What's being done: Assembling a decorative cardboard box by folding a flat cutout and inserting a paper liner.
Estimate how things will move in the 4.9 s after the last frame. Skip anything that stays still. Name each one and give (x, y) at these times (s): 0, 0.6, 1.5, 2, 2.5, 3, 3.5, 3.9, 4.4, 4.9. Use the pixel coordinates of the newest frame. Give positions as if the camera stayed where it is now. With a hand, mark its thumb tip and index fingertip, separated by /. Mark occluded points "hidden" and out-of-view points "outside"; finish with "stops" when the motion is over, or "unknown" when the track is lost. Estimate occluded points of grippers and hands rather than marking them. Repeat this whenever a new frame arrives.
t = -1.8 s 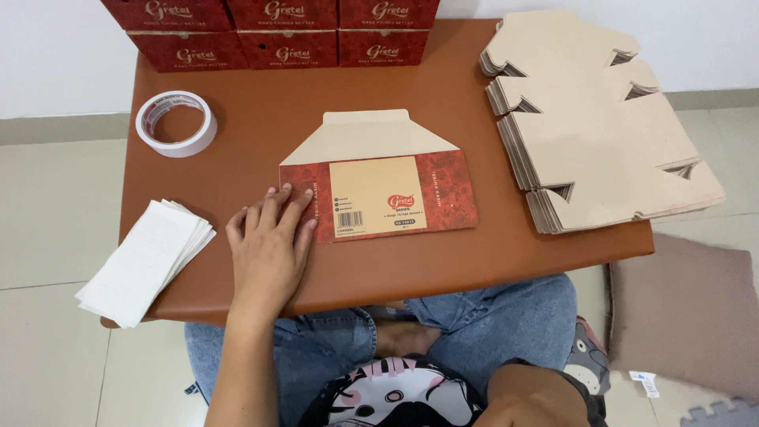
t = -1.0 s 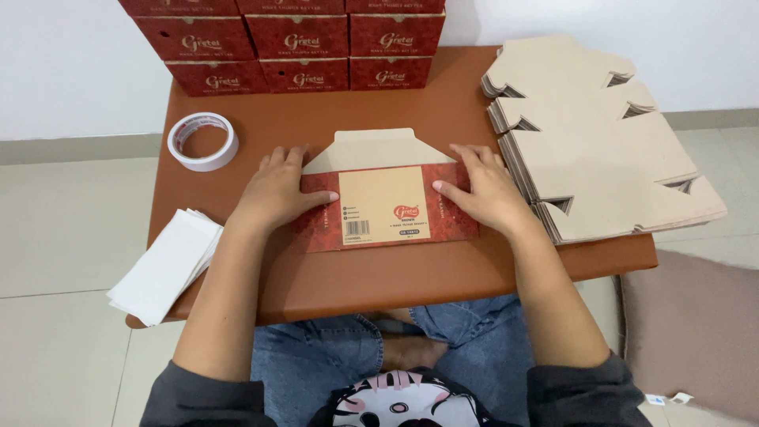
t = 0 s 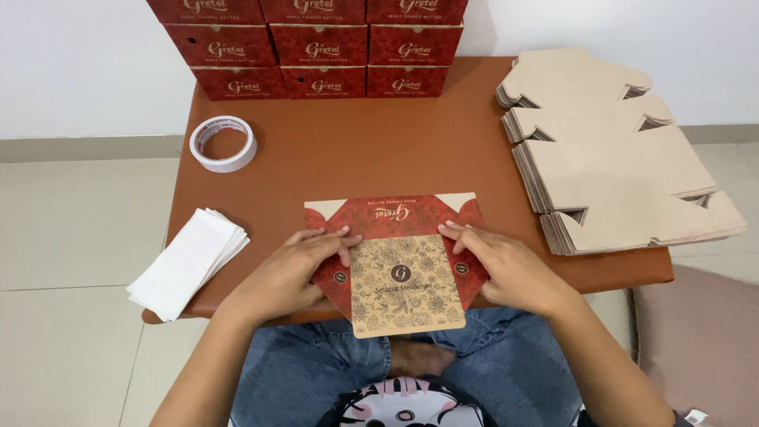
red and tan cardboard box cutout: (397, 255) (393, 226) (390, 229) (397, 228) (396, 230) (393, 232) (400, 230) (397, 228) (388, 230) (394, 228)
left hand: (326, 287)/(341, 268) (344, 221)/(322, 183) (357, 232)/(349, 198) (351, 208)/(353, 168) (349, 204)/(356, 185) (347, 204)/(350, 192) (353, 210)/(354, 188) (359, 223)/(384, 196) (387, 236)/(379, 191) (391, 237)/(380, 189)
right hand: (493, 277)/(462, 252) (443, 215)/(457, 177) (405, 219)/(413, 184) (434, 196)/(425, 165) (431, 193)/(418, 180) (381, 200)/(360, 181) (466, 205)/(447, 183) (457, 215)/(463, 173) (417, 258)/(410, 220) (413, 213)/(406, 185)

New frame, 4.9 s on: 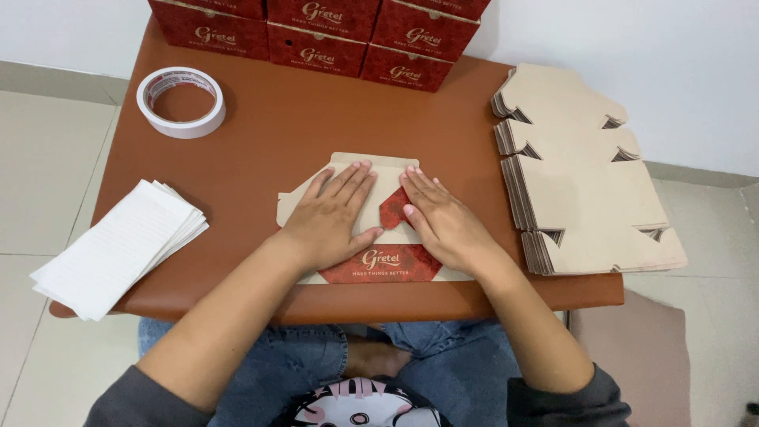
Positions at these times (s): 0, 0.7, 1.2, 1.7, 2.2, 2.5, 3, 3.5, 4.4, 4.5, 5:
red and tan cardboard box cutout: (379, 222) (377, 226) (386, 229) (387, 228) (389, 227) (390, 225) (392, 214) (391, 204) (384, 225) stops
left hand: (378, 233)/(370, 178) (342, 224)/(293, 178) (349, 236)/(342, 188) (361, 246)/(353, 190) (362, 258)/(353, 195) (357, 250)/(341, 177) (347, 174)/(337, 141) (355, 258)/(350, 216) (353, 247)/(356, 196) (365, 249)/(370, 192) (368, 256)/(376, 189)
right hand: (407, 210)/(401, 179) (408, 281)/(415, 234) (410, 281)/(417, 233) (413, 281)/(420, 231) (415, 280)/(422, 230) (423, 278)/(432, 229) (459, 259)/(500, 208) (473, 255)/(476, 234) (482, 188)/(478, 159) (468, 192)/(460, 164) (422, 219)/(411, 184)

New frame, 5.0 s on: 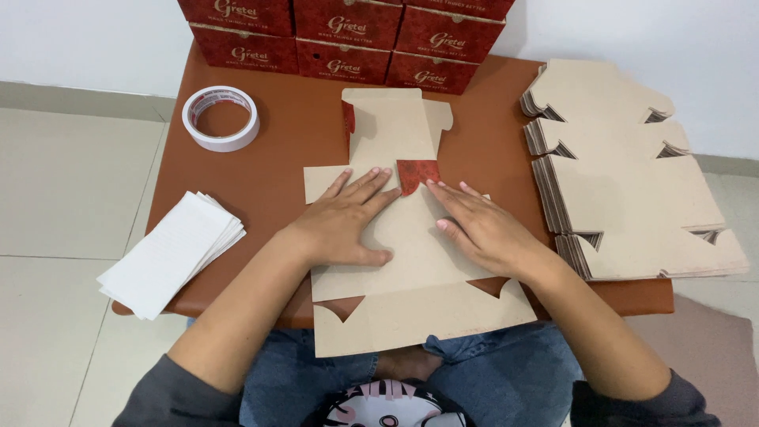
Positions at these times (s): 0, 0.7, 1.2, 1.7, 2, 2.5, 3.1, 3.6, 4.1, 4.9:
left hand: (388, 259)/(396, 193) (388, 256)/(382, 180) (378, 233)/(362, 155) (384, 231)/(361, 183) (386, 227)/(364, 181) (378, 258)/(364, 208) (367, 260)/(366, 221) (377, 267)/(380, 226) (378, 267)/(383, 230) (365, 284)/(300, 226)
right hand: (442, 221)/(431, 187) (443, 238)/(432, 200) (441, 238)/(431, 201) (442, 240)/(433, 200) (440, 241)/(431, 199) (444, 238)/(432, 202) (500, 232)/(499, 209) (466, 290)/(454, 255) (434, 258)/(442, 220) (434, 315)/(447, 269)

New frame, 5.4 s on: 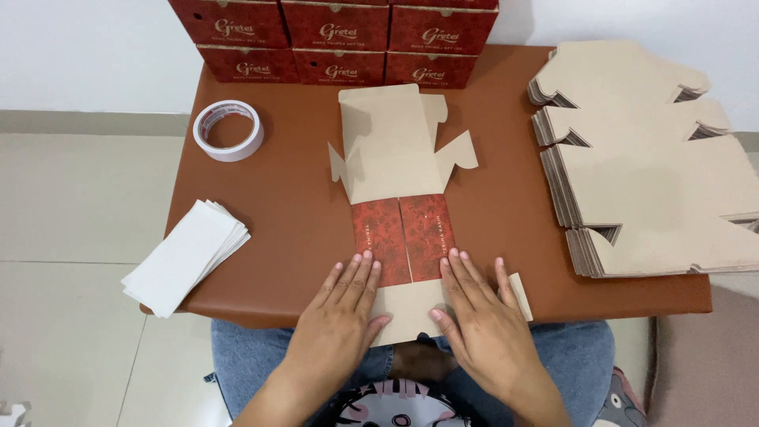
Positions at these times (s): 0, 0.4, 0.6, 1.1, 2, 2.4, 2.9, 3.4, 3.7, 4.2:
left hand: (392, 317)/(373, 263) (396, 274)/(365, 209) (397, 272)/(367, 205) (356, 269)/(355, 205) (350, 276)/(342, 242) (351, 276)/(343, 240) (306, 279)/(306, 251) (353, 355)/(323, 314) (387, 349)/(378, 304) (392, 333)/(347, 273)
right hand: (433, 312)/(447, 266) (434, 310)/(447, 265) (435, 308)/(449, 260) (474, 264)/(486, 213) (436, 329)/(445, 292) (425, 321)/(434, 271) (435, 330)/(443, 298) (464, 310)/(495, 271) (457, 312)/(481, 275) (466, 308)/(495, 271)

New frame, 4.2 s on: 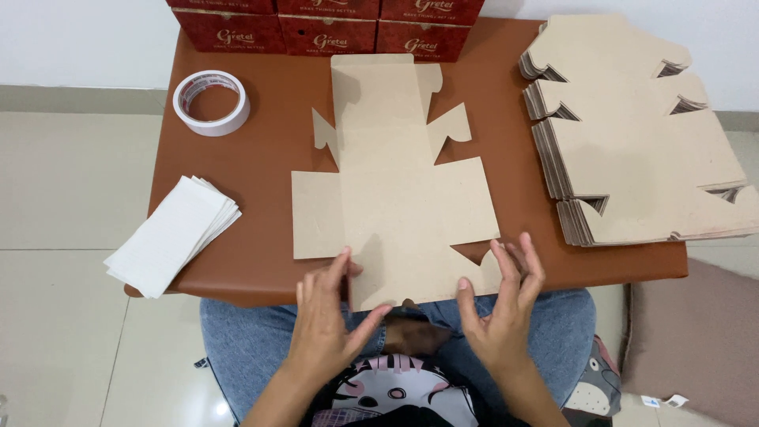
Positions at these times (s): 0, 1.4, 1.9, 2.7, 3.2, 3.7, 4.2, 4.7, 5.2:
red and tan cardboard box cutout: (387, 192) (427, 182) (430, 171) (416, 161) (409, 161) (400, 165) (394, 172) (388, 187) (379, 187)
left hand: (390, 308)/(344, 247) (434, 320)/(445, 275) (430, 237)/(433, 233) (435, 213)/(433, 215) (435, 213)/(432, 219) (432, 236)/(430, 241) (305, 205)/(331, 203) (385, 323)/(388, 287) (369, 310)/(364, 305)
right hand: (464, 282)/(494, 244) (506, 287)/(494, 278) (514, 256)/(508, 256) (485, 230)/(489, 221) (485, 233)/(472, 226) (497, 230)/(486, 207) (481, 267)/(484, 264) (394, 330)/(391, 286) (418, 241)/(412, 231)

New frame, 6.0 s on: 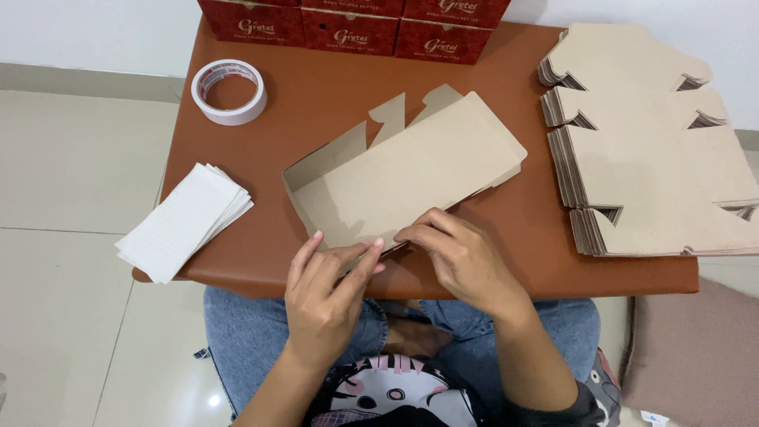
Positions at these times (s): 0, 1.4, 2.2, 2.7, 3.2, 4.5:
red and tan cardboard box cutout: (389, 184) (389, 177) (384, 174) (400, 187) (417, 176) (407, 171)
left hand: (377, 264)/(380, 240) (375, 252)/(378, 233) (383, 256)/(388, 244) (391, 290)/(393, 259) (418, 288)/(435, 254) (392, 228)/(389, 231)
right hand: (425, 242)/(400, 239) (439, 226)/(437, 216) (410, 251)/(396, 238) (488, 213)/(474, 194) (486, 254)/(470, 247) (431, 241)/(432, 245)

